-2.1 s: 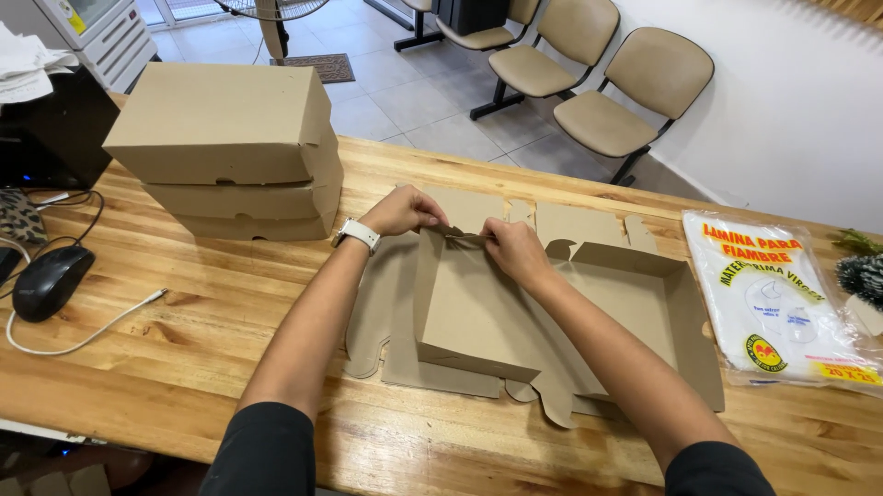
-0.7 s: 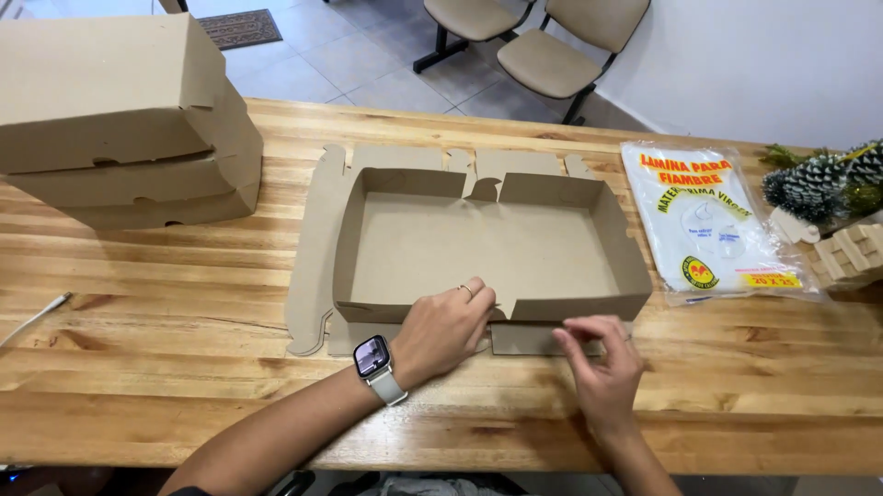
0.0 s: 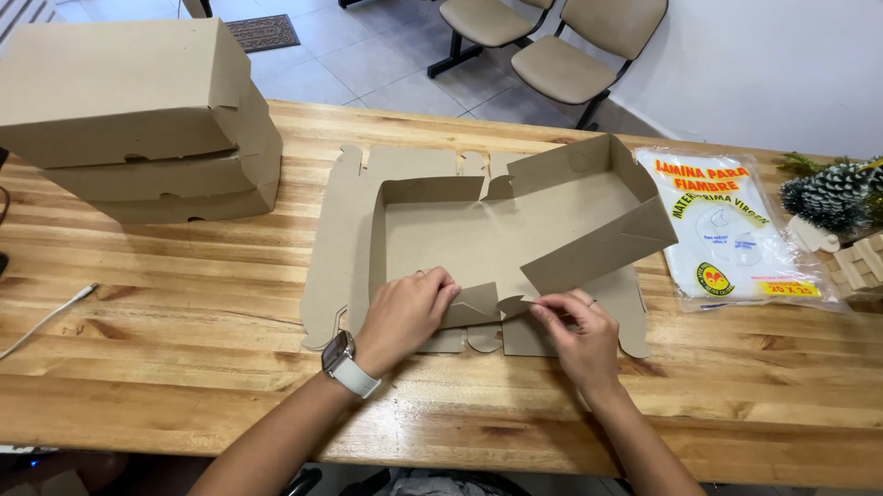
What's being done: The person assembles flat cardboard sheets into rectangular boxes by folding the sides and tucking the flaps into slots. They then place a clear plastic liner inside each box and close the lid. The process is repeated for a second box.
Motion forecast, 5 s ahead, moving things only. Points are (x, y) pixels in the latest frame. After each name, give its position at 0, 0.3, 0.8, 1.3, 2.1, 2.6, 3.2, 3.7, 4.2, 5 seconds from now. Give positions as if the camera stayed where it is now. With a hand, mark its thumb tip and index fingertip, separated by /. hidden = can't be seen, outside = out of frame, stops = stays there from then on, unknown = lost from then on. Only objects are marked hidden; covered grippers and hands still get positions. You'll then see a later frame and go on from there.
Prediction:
brown cardboard box with hinged lid: (508, 237) (509, 235) (499, 224) (473, 213) (518, 212) (509, 227) (519, 228) (528, 233) (524, 223) (525, 223)
left hand: (455, 289)/(448, 299) (453, 303)/(441, 314) (470, 302)/(454, 313) (477, 297)/(459, 309) (464, 325)/(475, 284) (501, 324)/(502, 322) (463, 277)/(457, 256) (456, 304)/(470, 295) (473, 279)/(478, 272) (456, 275)/(456, 280)
right hand: (535, 307)/(535, 303) (541, 303)/(542, 299) (529, 293)/(528, 291) (501, 308)/(495, 306) (543, 302)/(533, 296) (495, 353)/(498, 296) (536, 330)/(530, 317) (538, 319)/(533, 303) (517, 317)/(509, 303) (517, 312)/(514, 300)

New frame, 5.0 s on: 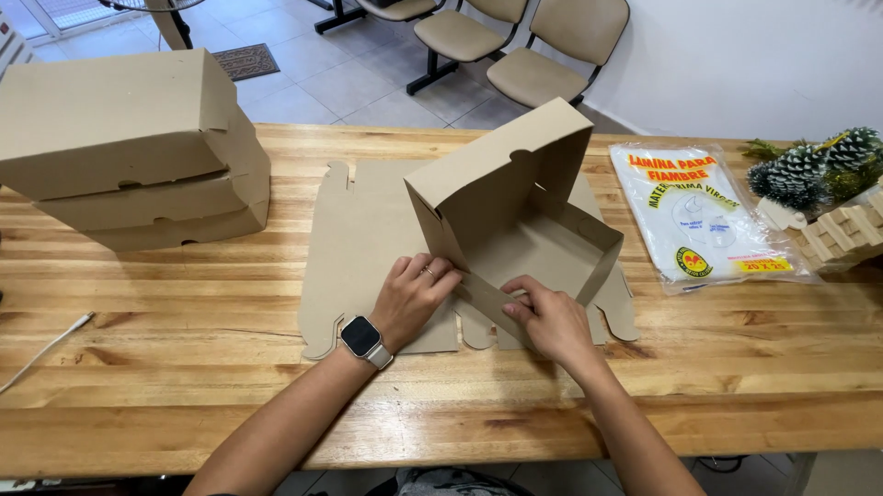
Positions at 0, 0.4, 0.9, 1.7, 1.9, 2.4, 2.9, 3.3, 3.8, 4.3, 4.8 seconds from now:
brown cardboard box with hinged lid: (513, 220) (537, 219) (553, 220) (523, 211) (515, 214) stops
clear plastic liner sheet: hidden hidden hidden hidden hidden hidden hidden hidden hidden (853, 207) (860, 260)
left hand: (451, 274)/(451, 279) (479, 281)/(476, 290) (476, 266)/(479, 267) (449, 296)/(448, 292) (464, 313)/(466, 288) (514, 326)/(517, 296) (668, 302)/(679, 269) (709, 232)/(733, 198) (718, 215)/(728, 193) (783, 223)/(772, 189) (742, 226)/(728, 221)
right hand: (512, 305)/(509, 294) (508, 310)/(508, 292) (509, 295)/(526, 283) (543, 295)/(531, 288) (537, 302)/(533, 291) (554, 307)/(553, 290) (719, 290)/(727, 272) (753, 247)/(757, 229) (723, 231)/(742, 207) (778, 210)/(796, 195) (771, 239)/(787, 215)

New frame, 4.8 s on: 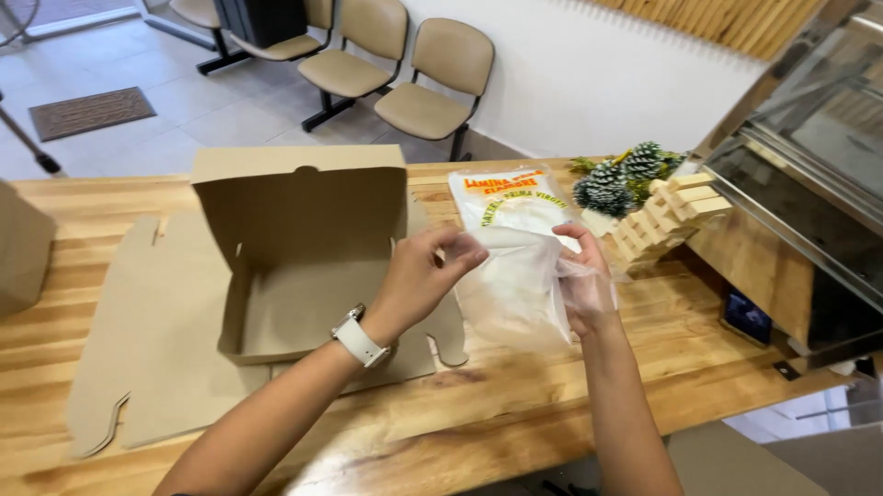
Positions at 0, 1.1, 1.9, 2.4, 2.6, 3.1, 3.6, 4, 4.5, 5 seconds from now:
brown cardboard box with hinged lid: (306, 259) (306, 259) (306, 259) (306, 259) (306, 259) (303, 248) (304, 279) (307, 297) (308, 301) (327, 293)
clear plastic liner sheet: (524, 287) (234, 302) (279, 303) (286, 319) (286, 317) (142, 359) (142, 359) hidden hidden hidden
left hand: (486, 254)/(480, 249) (228, 266)/(193, 256) (319, 320)/(328, 287) (324, 326)/(339, 289) (309, 322)/(329, 285) (188, 200)/(221, 132) (172, 305)/(213, 273) (199, 373)/(224, 335) (251, 373)/(249, 346) (321, 294)/(318, 260)
right hand: (547, 257)/(559, 233) (412, 285)/(431, 269) (346, 282)/(348, 270) (328, 347)/(326, 284) (326, 344)/(343, 280) (374, 191)/(360, 146) (398, 294)/(369, 282) (395, 338)/(368, 334) (374, 355)/(371, 330) (311, 310)/(332, 266)

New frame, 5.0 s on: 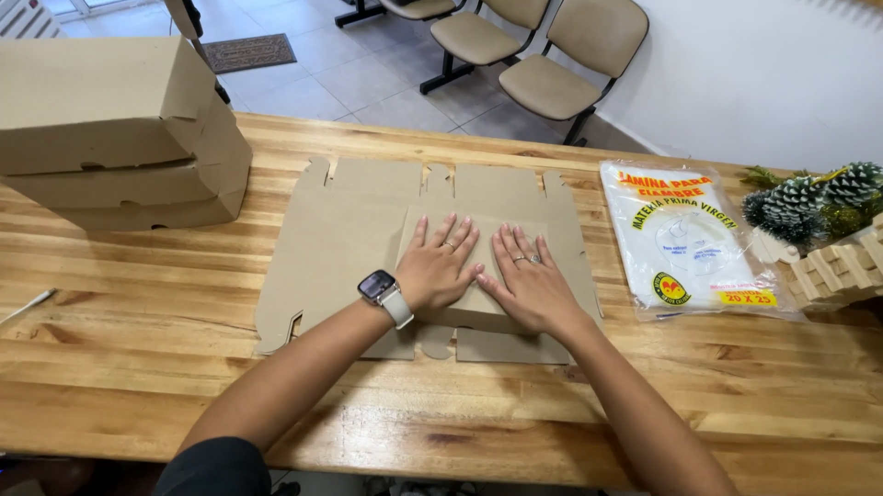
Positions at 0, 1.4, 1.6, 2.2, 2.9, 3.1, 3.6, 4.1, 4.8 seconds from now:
brown cardboard box with hinged lid: (480, 265) (450, 268) (368, 236) outside (23, 80) stops
flat die-cut cardboard sheet: (345, 241) (345, 241) (345, 241) (345, 241) (345, 241) (345, 241) (345, 241) (416, 273) (406, 259)
left hand: (483, 266)/(478, 232) (388, 315)/(355, 276) (300, 295)/(259, 258) outside (114, 162)/(10, 92) (326, 262)/(298, 196) (390, 376)/(383, 299) (382, 370)/(382, 300) (376, 301)/(383, 306)
right hand: (476, 279)/(493, 240) (504, 343)/(543, 283) (452, 319)/(481, 242) (23, 127)/(82, 10) (192, 194)/(222, 101) (325, 260)/(348, 175) (493, 371)/(495, 315) (498, 351)/(494, 325) (496, 297)/(493, 278)

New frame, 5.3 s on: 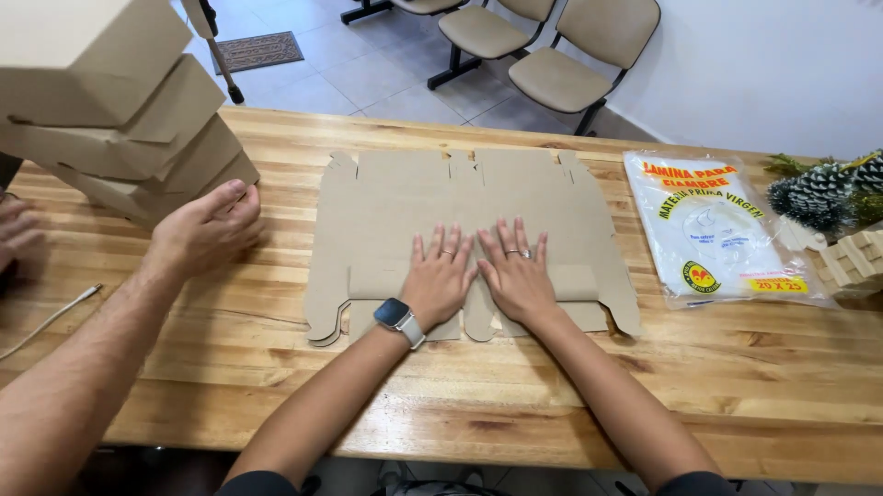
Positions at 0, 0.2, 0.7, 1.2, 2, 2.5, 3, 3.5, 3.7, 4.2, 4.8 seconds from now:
flat die-cut cardboard sheet: (472, 227) (472, 223) (465, 230) (475, 237) (483, 218) (464, 233) (452, 244) (452, 246) (452, 242) (462, 241) (451, 244)
left hand: (477, 268)/(471, 237) (458, 269)/(464, 242) (422, 265)/(424, 230) (491, 361)/(499, 292) (502, 278)/(501, 240) (411, 247)/(400, 195) (365, 378)/(363, 282) (359, 298)/(343, 261) (354, 292)/(342, 260) (364, 304)/(342, 270) (367, 330)/(341, 295)
right hand: (477, 261)/(479, 232) (519, 251)/(521, 224) (531, 256)/(530, 226) (527, 269)/(533, 238) (513, 274)/(514, 243) (462, 340)/(467, 256) (520, 272)/(518, 272) (500, 293)/(504, 267) (486, 290)/(451, 279) (444, 318)/(443, 265) (422, 326)/(424, 306)

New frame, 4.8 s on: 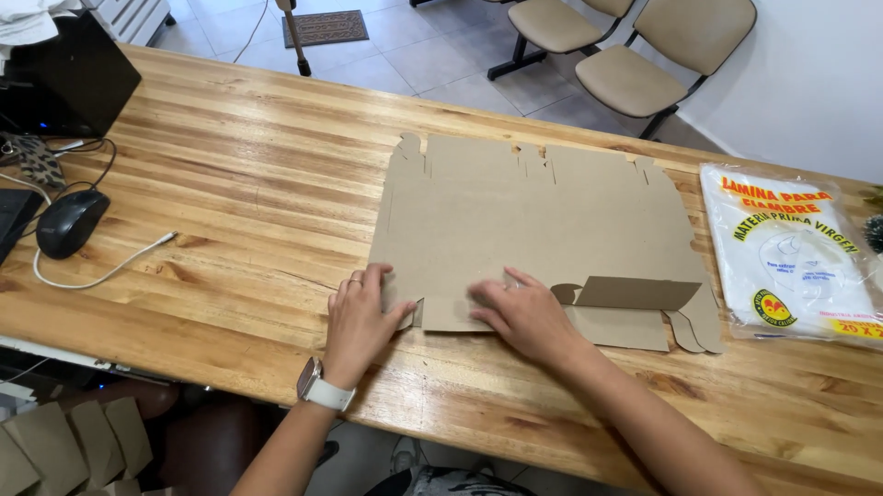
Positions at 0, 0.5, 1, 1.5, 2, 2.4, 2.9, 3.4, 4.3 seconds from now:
flat die-cut cardboard sheet: (535, 231) (541, 235) (551, 234) (548, 233) (550, 238) (537, 236) (530, 237) (529, 234) (526, 248)
left hand: (414, 309)/(393, 272) (422, 302)/(369, 223) (481, 319)/(459, 225) (477, 177)/(446, 160) (468, 247)/(457, 211) (394, 174)/(412, 158) (421, 200)/(430, 182) (588, 267)/(594, 243) (618, 381)/(615, 328)
right hand: (469, 313)/(473, 294) (461, 343)/(455, 241) (455, 346)/(453, 243) (455, 345)/(459, 249) (462, 344)/(481, 264) (462, 346)/(484, 265) (461, 343)/(478, 269) (631, 322)/(627, 323) (692, 290)/(704, 275)

